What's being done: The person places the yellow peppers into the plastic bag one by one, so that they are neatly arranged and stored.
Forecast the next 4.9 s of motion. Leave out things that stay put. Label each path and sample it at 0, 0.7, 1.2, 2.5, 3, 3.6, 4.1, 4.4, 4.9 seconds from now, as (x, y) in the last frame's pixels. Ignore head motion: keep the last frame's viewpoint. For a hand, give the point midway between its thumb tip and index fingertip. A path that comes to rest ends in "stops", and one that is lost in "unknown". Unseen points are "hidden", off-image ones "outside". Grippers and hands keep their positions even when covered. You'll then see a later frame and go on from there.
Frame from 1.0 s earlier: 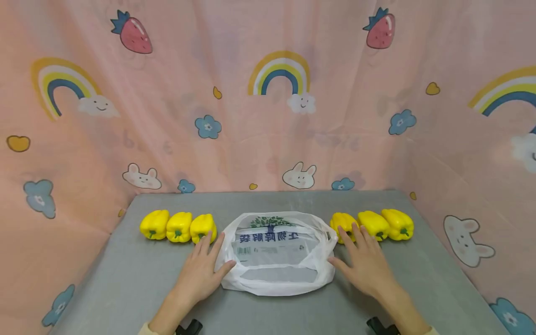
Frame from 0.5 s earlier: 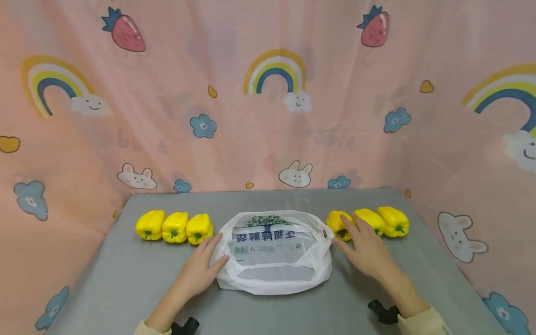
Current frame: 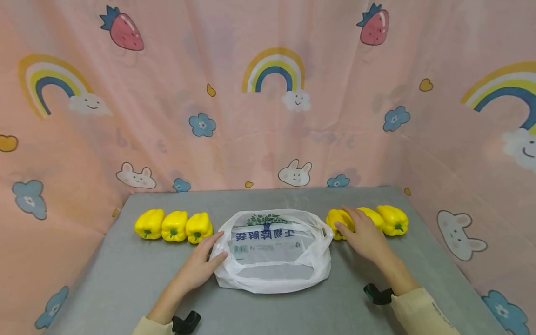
yellow bell pepper: (339, 223) (339, 223) (337, 224) (332, 209) (310, 210) (281, 220) (261, 227) (255, 229) (248, 230)
right hand: (345, 214) (344, 216) (339, 219) (335, 204) (313, 206) (284, 215) (264, 221) (257, 223) (251, 222)

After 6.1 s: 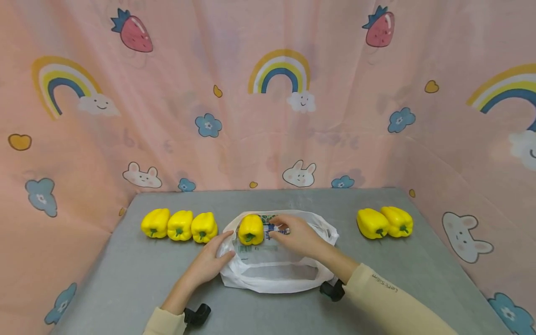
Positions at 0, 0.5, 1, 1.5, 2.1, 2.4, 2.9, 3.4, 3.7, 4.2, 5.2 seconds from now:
yellow bell pepper: (373, 223) (373, 223) (373, 223) (373, 223) (371, 223) (370, 224) (365, 224) (360, 224) (353, 221) (346, 215) (315, 213)
right hand: (277, 228) (309, 220) (348, 211) (372, 206) (378, 211) (374, 213) (366, 215) (361, 215) (356, 213) (351, 207) (320, 205)

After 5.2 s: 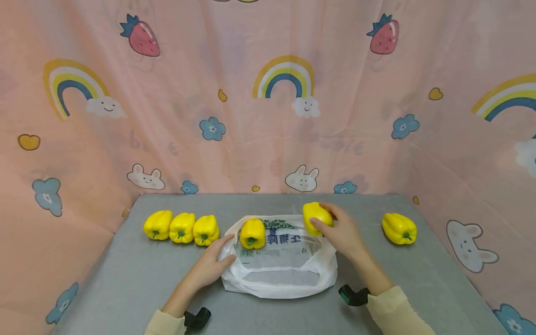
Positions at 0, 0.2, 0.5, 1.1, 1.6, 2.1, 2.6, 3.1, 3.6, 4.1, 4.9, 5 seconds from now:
yellow bell pepper: (317, 218) (310, 219) (299, 222) (284, 231) (278, 231) stops
right hand: (323, 210) (316, 212) (304, 214) (289, 221) (283, 220) (286, 220) (298, 218) (312, 216) (335, 211) (364, 206) (402, 206) (405, 207)

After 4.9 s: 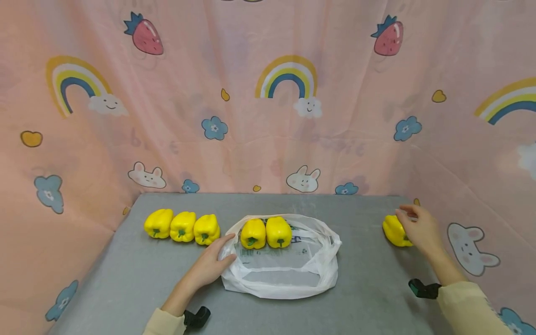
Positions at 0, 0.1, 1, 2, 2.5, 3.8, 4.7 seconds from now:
yellow bell pepper: (399, 231) (399, 231) (400, 233) (379, 226) (364, 224) (329, 216) (306, 228)
right hand: (404, 208) (406, 209) (406, 221) (384, 215) (369, 213) (336, 208) (310, 220)

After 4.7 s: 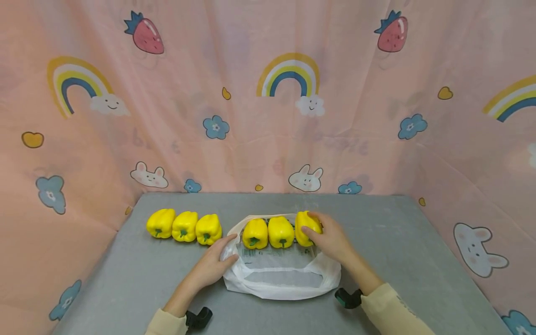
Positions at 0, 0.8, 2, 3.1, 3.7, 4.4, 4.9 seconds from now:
right hand: (312, 220) (309, 222) (336, 233) (329, 243) stops

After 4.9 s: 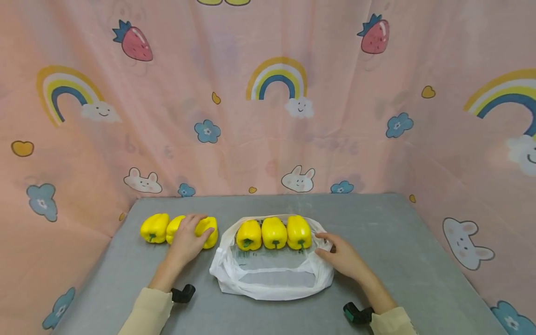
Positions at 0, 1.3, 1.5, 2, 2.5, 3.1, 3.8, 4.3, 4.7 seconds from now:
yellow bell pepper: (205, 232) (212, 226) (212, 224) (225, 221) (245, 228) (267, 248) (284, 262) (292, 265) (298, 266)
left hand: (219, 222) (226, 220) (227, 218) (240, 218) (259, 227) (281, 240) (298, 253) (305, 255) (310, 254)

